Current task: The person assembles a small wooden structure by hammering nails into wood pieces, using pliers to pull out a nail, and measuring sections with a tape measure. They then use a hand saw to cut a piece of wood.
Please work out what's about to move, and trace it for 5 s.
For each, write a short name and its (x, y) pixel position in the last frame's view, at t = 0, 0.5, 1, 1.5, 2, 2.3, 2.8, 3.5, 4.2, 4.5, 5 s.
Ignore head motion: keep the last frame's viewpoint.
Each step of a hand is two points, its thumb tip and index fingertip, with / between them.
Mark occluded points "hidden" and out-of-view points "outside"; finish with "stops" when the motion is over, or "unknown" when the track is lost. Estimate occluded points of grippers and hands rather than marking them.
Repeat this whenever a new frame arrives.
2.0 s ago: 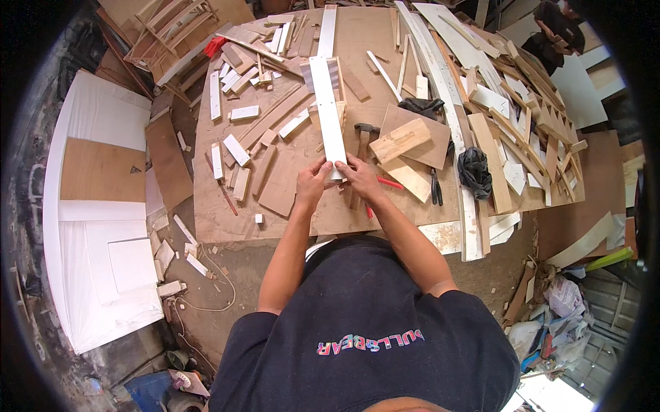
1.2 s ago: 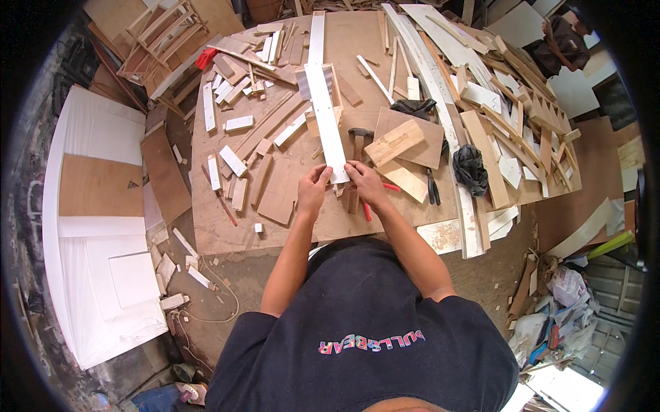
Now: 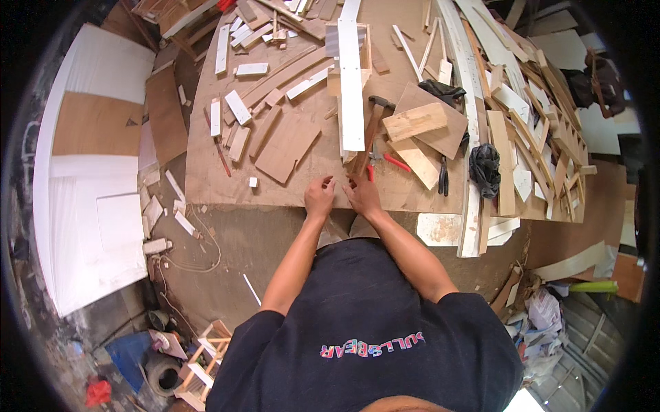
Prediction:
hammer with wooden handle: (370, 134) (374, 131) (374, 131) (374, 131) (374, 131) (370, 130) (395, 146) (414, 168) (390, 163) (386, 157) (384, 157)
left hand: (333, 181)/(329, 177) (347, 169)/(343, 168) (337, 187)/(335, 184) (384, 188)/(387, 186) (354, 191)/(352, 188) (335, 190)/(334, 186) (333, 154)/(336, 145) (353, 142)/(357, 134) (353, 142)/(356, 137) (354, 142)/(355, 136) (356, 145)/(342, 135)
right hand: (344, 187)/(349, 178) (349, 173)/(355, 169) (350, 176)/(357, 166) (420, 170)/(426, 165) (370, 163)/(376, 152) (354, 142)/(372, 137) (383, 155)/(384, 158) (410, 178)/(401, 177) (390, 183)/(390, 184) (388, 179)/(397, 145) (386, 183)/(395, 146)

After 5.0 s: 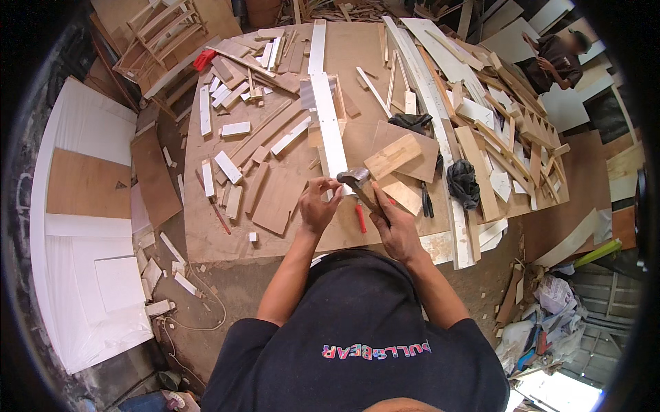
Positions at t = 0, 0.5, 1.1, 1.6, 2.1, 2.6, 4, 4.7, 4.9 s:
hammer with wooden handle: (367, 196) (365, 200) (368, 198) (365, 200) (367, 197) (369, 202) (361, 172) (360, 193) (353, 200)
left hand: (341, 189)/(327, 182) (335, 190)/(323, 185) (336, 189)/(327, 181) (334, 191)/(332, 190) (336, 193)/(333, 191) (332, 152)/(315, 145) (332, 173)/(327, 173) (336, 172)/(332, 169) (338, 172)/(334, 170)
right hand: (373, 218)/(375, 183) (369, 220)/(371, 188) (375, 219)/(380, 185) (372, 221)/(375, 186) (372, 219)/(378, 185) (377, 224)/(381, 193) (353, 184)/(362, 179) (361, 203)/(371, 190) (358, 209)/(369, 197)

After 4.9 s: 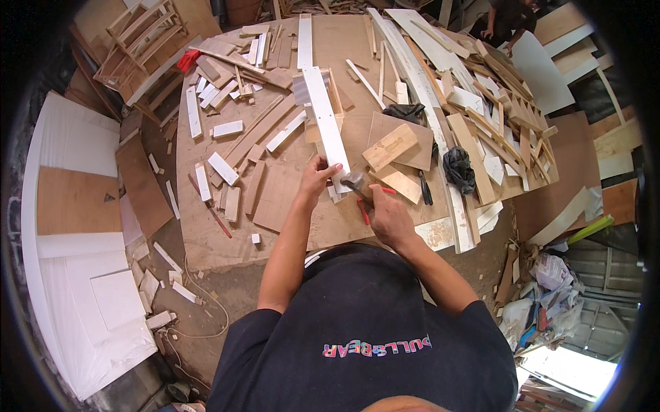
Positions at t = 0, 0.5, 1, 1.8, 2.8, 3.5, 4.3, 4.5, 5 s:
hammer with wooden handle: (364, 194) (377, 197) (371, 191) (365, 192) (387, 196) (405, 206) (409, 195) stops
left hand: (340, 166)/(334, 164) (338, 166)/(333, 163) (336, 166)/(332, 162) (334, 164)/(331, 164) (332, 169)/(325, 169) (369, 225)/(366, 226) (445, 180)/(448, 173) (444, 179)/(445, 170) (442, 182)/(442, 170)
right hand: (367, 202)/(376, 189) (366, 204)/(376, 191) (364, 202)/(373, 191) (364, 199)/(374, 193) (374, 202)/(379, 194) (384, 211)/(378, 200) (450, 178)/(453, 175) stops

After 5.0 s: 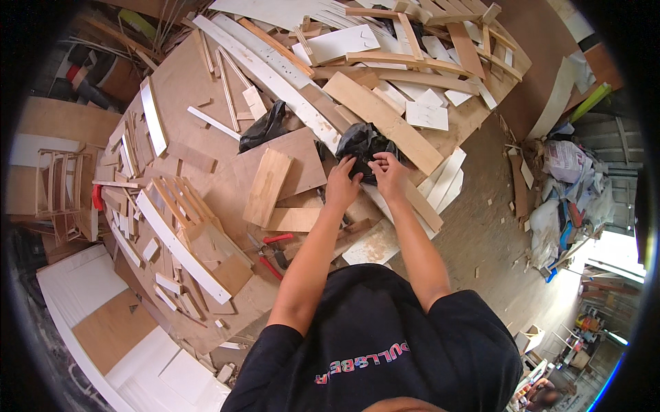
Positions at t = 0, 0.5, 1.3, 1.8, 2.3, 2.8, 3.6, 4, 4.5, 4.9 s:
hammer with wooden handle: (298, 247) (298, 247) (298, 247) (298, 247) (305, 249) (286, 248) (242, 276) (234, 254) (234, 246) (221, 276)
left hand: (360, 174)/(354, 158) (361, 182)/(359, 165) (353, 197)/(357, 178) (352, 197)/(348, 179) (282, 264)/(280, 255) (236, 297)/(234, 292) (212, 279)/(208, 277) stops
right hand: (372, 163)/(374, 159) (377, 163)/(380, 159) (367, 162)/(369, 159) (362, 172)/(360, 169) (318, 251)/(309, 236) (315, 248)/(319, 238) (262, 272)/(271, 265) (253, 265)/(265, 256) (258, 261)/(266, 248) (250, 278)/(256, 266)

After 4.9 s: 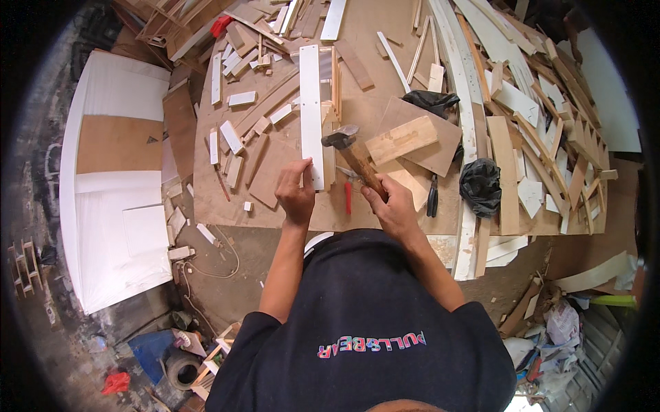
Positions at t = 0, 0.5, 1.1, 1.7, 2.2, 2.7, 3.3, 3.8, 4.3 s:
hammer with wooden handle: (358, 165) (325, 181) (300, 182) (314, 185) (322, 195) (320, 182) (325, 165) (301, 194) (303, 189)
left hand: (308, 165)/(308, 160) (317, 164)/(299, 154) (323, 165)/(305, 162) (318, 166)/(306, 164) (335, 125)/(337, 129) (337, 142)/(337, 142) (335, 143)/(333, 145) stops
right hand: (363, 189)/(369, 185) (354, 204)/(360, 175) (340, 208)/(344, 172) (346, 209)/(360, 183) (350, 210)/(361, 194) (342, 194)/(357, 188) (335, 171)/(350, 163) (342, 206)/(352, 185) (342, 199)/(350, 185)

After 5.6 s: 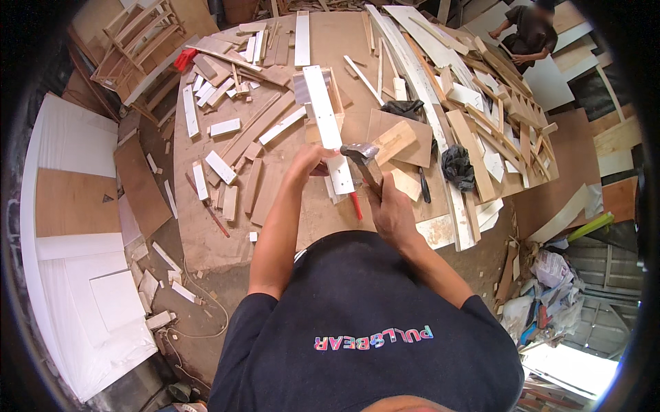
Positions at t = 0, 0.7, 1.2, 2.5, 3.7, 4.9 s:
small wooden structure with white side board: (327, 128) (301, 139) (303, 157) (360, 139) (350, 112) (350, 112)
hammer with wooden handle: (370, 173) (378, 183) (384, 178) (383, 196) stops
rectangular plywood panel: (406, 139) (406, 139) (406, 139) (402, 138) (457, 81) (337, 60)
left hand: (339, 149)/(334, 154) (306, 156)/(305, 160) (293, 192)/(283, 181) (317, 155)/(324, 156) (282, 117)/(293, 135) (295, 84)/(288, 84)
right hand: (367, 195)/(378, 179) (378, 197)/(384, 187) (383, 191)/(389, 179) (419, 154)/(424, 153) (509, 117)/(502, 113) (390, 60)/(386, 65)

